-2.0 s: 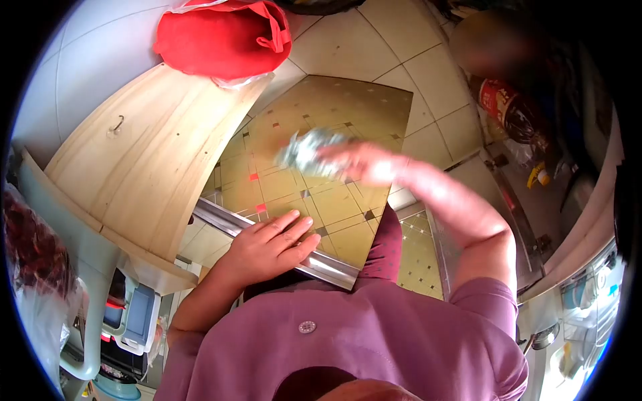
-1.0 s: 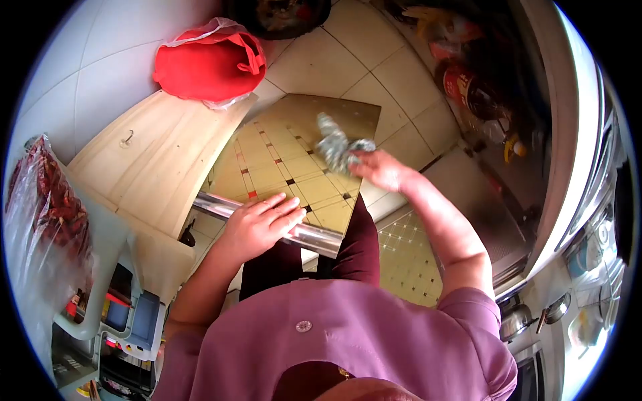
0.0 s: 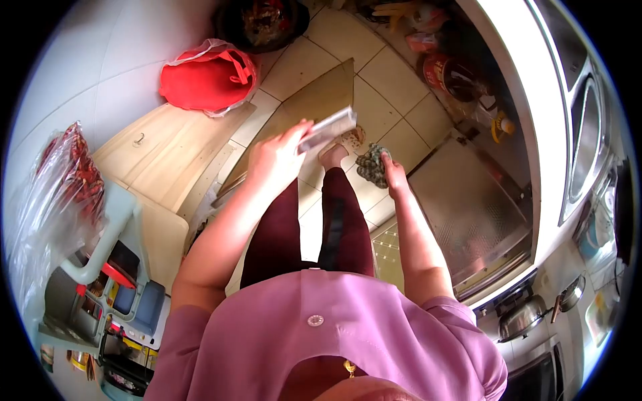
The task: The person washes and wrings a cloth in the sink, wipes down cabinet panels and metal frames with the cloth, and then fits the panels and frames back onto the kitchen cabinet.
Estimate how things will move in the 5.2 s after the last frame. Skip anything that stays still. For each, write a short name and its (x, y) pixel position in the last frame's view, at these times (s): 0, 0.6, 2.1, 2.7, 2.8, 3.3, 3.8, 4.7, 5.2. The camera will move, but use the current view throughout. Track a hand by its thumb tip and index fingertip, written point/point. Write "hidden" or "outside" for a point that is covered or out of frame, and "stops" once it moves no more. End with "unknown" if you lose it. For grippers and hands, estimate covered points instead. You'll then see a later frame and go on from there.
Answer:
green and white striped cloth: (373, 165) (325, 145) (428, 59) (300, 131) (287, 126) (242, 149) (266, 164) (288, 156) (298, 146)
yellow patterned cabinet door panel with metal trim: (296, 118) (318, 83) (302, 96) (300, 93) (313, 93) (331, 121) (335, 125) (320, 103) (309, 94)
left hand: (305, 147)/(310, 126) (329, 91)/(322, 68) (292, 138)/(290, 104) (294, 145)/(294, 124) (276, 127)/(288, 120) (229, 155)/(236, 145) (262, 169)/(268, 163) (287, 157)/(294, 153) (297, 151)/(302, 155)
right hand: (383, 155)/(378, 161) (347, 130)/(332, 128) (431, 50)/(432, 49) (343, 107)/(330, 103) (339, 112)/(330, 116) (337, 142)/(347, 140) (351, 140)/(365, 136) (339, 120)/(370, 118) (327, 112)/(343, 102)

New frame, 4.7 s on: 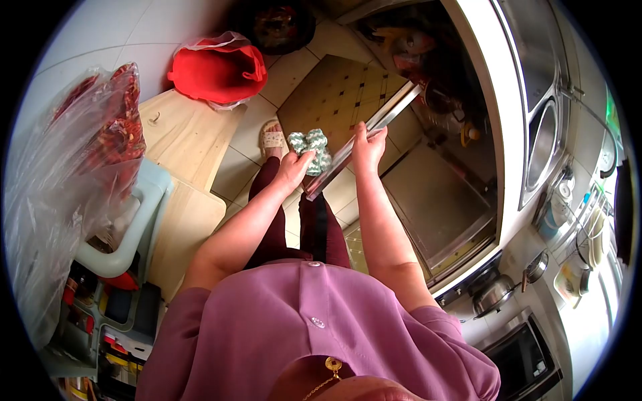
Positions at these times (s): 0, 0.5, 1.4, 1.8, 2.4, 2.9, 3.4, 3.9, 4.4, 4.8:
green and white striped cloth: (311, 150) (318, 142) (305, 143) (322, 128) (374, 80) (368, 85) (367, 86) (362, 91) (367, 109) (376, 119)
yellow patterned cabinet door panel with metal trim: (343, 108) (333, 99) (379, 112) (383, 114) (381, 110) (368, 111) (366, 111) (363, 115) (369, 126) (390, 131)
left hand: (312, 150)/(314, 148) (320, 146)/(319, 150) (304, 143)/(306, 138) (318, 102)/(328, 106) (389, 77)/(390, 63) (381, 86)/(384, 76) (380, 85)/(382, 76) (376, 89)/(378, 80) (382, 107)/(384, 98) (388, 119)/(393, 111)
right hand: (360, 124)/(380, 124) (348, 116)/(360, 110) (405, 136)/(414, 122) (407, 132)/(415, 122) (416, 129)/(424, 120) (409, 106)/(417, 104) (403, 106)/(410, 101) (393, 108)/(406, 111) (399, 127)/(413, 129) (407, 131)/(421, 131)

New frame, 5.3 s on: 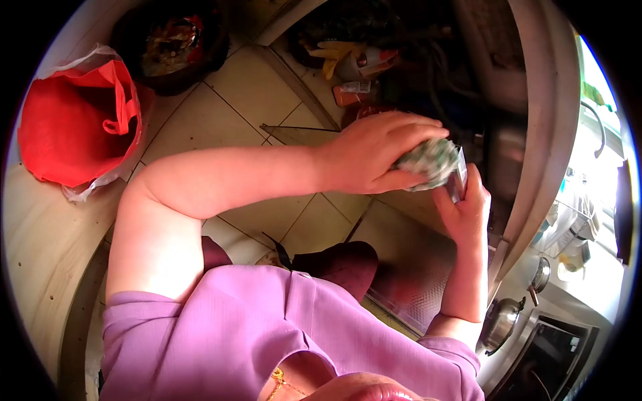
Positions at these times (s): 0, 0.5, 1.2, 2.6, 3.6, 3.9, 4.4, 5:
green and white striped cloth: (428, 162) (310, 81) (336, 38) (430, 97) (461, 201) (454, 187) (467, 248) (464, 241)
yellow patterned cabinet door panel with metal trim: (396, 196) (378, 164) (403, 167) (406, 164) (433, 194) (449, 196) (458, 216) (459, 220)
left hand: (420, 165)/(445, 133) (315, 67)/(309, 53) (338, 52)/(330, 17) (404, 116)/(434, 117) (488, 210)/(501, 169) (497, 207)/(503, 160) (466, 183)/(488, 175) (464, 191)/(485, 184)
right hand: (433, 183)/(455, 178) (439, 166)/(455, 156) (461, 208)/(483, 192) (473, 203)/(476, 215) (464, 197)/(475, 196) (450, 201)/(460, 195) (470, 260)/(478, 256) (469, 246)/(479, 237)

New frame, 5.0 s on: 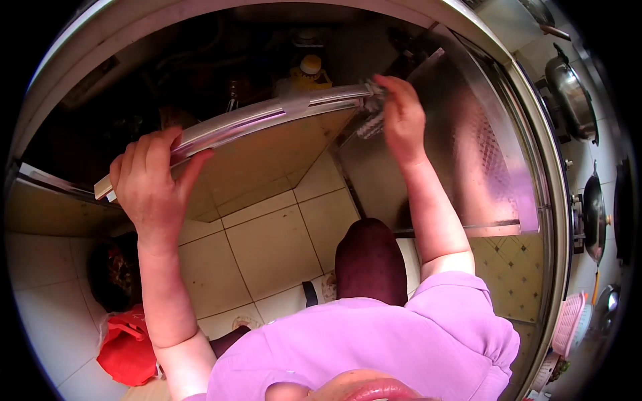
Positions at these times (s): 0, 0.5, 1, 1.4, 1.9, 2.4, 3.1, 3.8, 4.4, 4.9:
green and white striped cloth: (373, 108) (278, 128) (253, 135) (133, 198) (392, 109) (220, 175) (136, 146) (133, 207) (67, 220) (55, 229)
yellow patterned cabinet door panel with metal trim: (259, 155) (241, 174) (229, 179) (236, 176) (231, 174) (185, 201) (193, 198) (203, 185) (176, 185) (193, 178)
left hand: (202, 152)/(178, 130) (170, 174)/(113, 153) (154, 200)/(142, 183) (156, 200)/(148, 189) (155, 189)/(148, 176) (148, 255)/(89, 222) (131, 162)/(116, 145) (131, 211)/(117, 202) (58, 206)/(42, 197) (63, 195)/(38, 179)
right hand: (390, 101)/(380, 78) (284, 124)/(283, 100) (255, 132)/(271, 113) (144, 203)/(146, 174) (383, 121)/(391, 103) (230, 166)/(234, 136) (230, 162)/(229, 136) (226, 157)/(230, 132) (224, 148)/(227, 131) (235, 141)/(242, 124)

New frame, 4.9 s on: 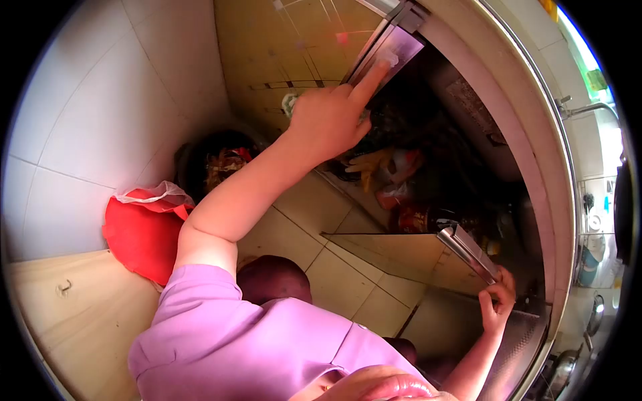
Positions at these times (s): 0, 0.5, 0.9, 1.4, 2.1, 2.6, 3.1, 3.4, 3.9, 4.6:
green and white striped cloth: (306, 106) (323, 99) (377, 56) (374, 86) (403, 31) (395, 58) (421, 80) (511, 175) (489, 126) (519, 177)
yellow patterned cabinet door panel with metal trim: (426, 259) (422, 268) (425, 262) (422, 266) (424, 264) (420, 263) (431, 262) (432, 264) (450, 281) (460, 310)
left hand: (363, 116)/(380, 66) (328, 72)/(321, 59) (389, 78)/(399, 67) (357, 122)/(376, 105) (390, 72)/(412, 63) (405, 72)/(426, 60) (455, 75)/(461, 36) (526, 211)/(534, 213) (508, 172)/(532, 178) (515, 210)/(537, 228)
right hand: (481, 295)/(489, 293) (488, 282)/(497, 272) (495, 276)/(503, 266) (487, 284)/(486, 274) (488, 280)/(487, 271) (488, 278)/(486, 268) (489, 277)/(489, 268) (483, 284)/(487, 272) (477, 294)/(486, 283) (469, 319)/(480, 308)

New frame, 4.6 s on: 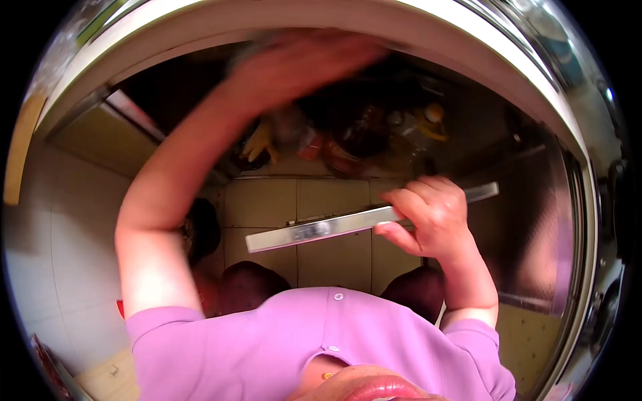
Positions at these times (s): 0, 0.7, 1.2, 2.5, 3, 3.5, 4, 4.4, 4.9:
green and white striped cloth: (263, 44) (413, 145) (407, 167) (532, 133) (395, 180) (330, 156) (325, 155) (339, 133) (331, 164)
yellow patterned cabinet door panel with metal trim: (351, 223) (353, 210) (367, 206) (359, 226) (302, 210) (254, 213) (255, 207) (279, 199) (251, 199)
left hand: (321, 65)/(371, 48) (422, 155)/(429, 107) (327, 213)/(368, 190) (263, 218)/(285, 214) (236, 203)/(250, 173) (232, 195)/(227, 174) (232, 190)/(228, 172) (201, 178)/(178, 147) (217, 166)/(212, 155)
right hand: (377, 225)/(393, 200) (379, 173)/(427, 105) (425, 171)/(421, 133) (524, 125)/(536, 115) (393, 211)/(400, 163) (324, 178)/(337, 143) (312, 172)/(323, 139) (353, 143)/(352, 112) (349, 186)/(326, 159)

